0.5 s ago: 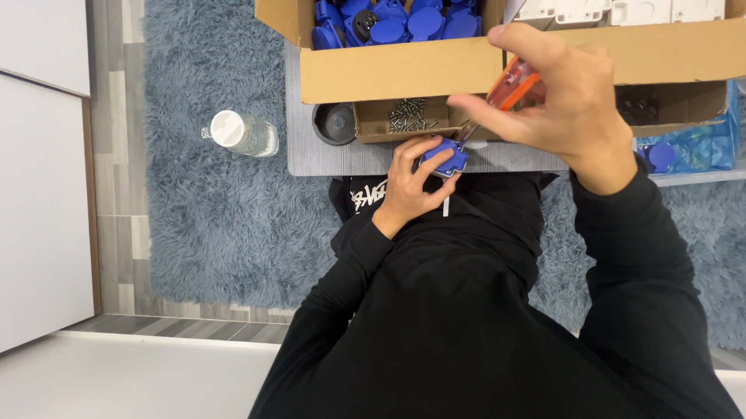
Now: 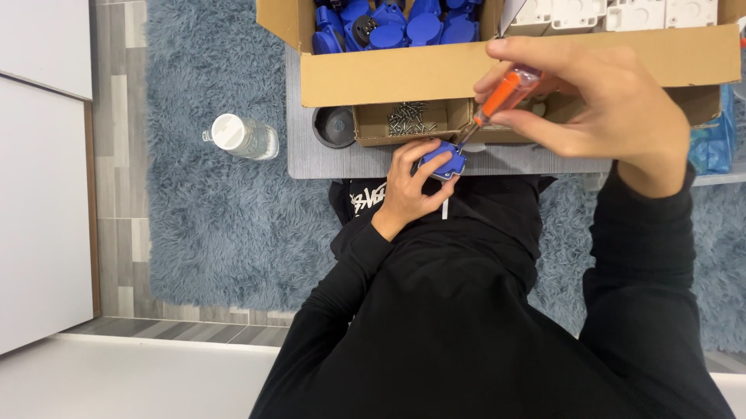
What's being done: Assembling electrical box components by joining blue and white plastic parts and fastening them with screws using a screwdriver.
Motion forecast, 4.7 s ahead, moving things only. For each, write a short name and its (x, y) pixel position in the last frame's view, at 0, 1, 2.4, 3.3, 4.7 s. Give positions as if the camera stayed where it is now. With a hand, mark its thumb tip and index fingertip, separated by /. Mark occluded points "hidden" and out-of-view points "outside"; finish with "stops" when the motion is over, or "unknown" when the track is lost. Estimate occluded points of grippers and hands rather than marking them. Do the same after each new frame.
orange-handled screwdriver: (493, 105) (498, 111) (502, 115) (489, 111) (448, 214)
left hand: (453, 174)/(449, 152) (453, 174)/(448, 152) (455, 174)/(450, 152) (456, 174)/(450, 152) (458, 190)/(461, 154)
right hand: (504, 118)/(496, 45) (518, 126)/(499, 61) (479, 113)/(495, 70) (473, 129)/(499, 65) (449, 220)/(446, 206)

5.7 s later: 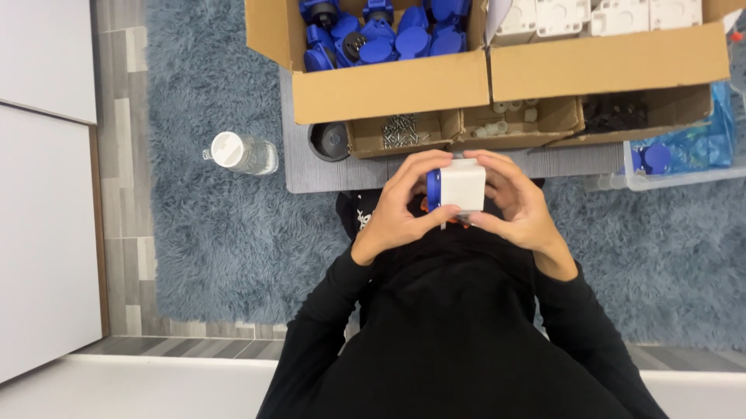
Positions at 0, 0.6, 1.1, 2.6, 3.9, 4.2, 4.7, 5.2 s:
blue and white electrical socket box: (456, 189) (456, 184) (453, 186) (455, 185) (450, 192) (446, 192) (454, 195) (452, 203)
left hand: (457, 210)/(449, 157) (457, 215)/(444, 152) (459, 213)/(449, 152) (464, 228)/(448, 150) (457, 223)/(452, 179) (453, 220)/(438, 152) (458, 226)/(456, 180) (452, 219)/(450, 170)
right hand: (468, 219)/(478, 155) (466, 216)/(472, 177) (466, 210)/(476, 152) (464, 209)/(470, 158) (486, 205)/(468, 151) (454, 217)/(462, 174) (476, 210)/(469, 148) (451, 229)/(462, 182)

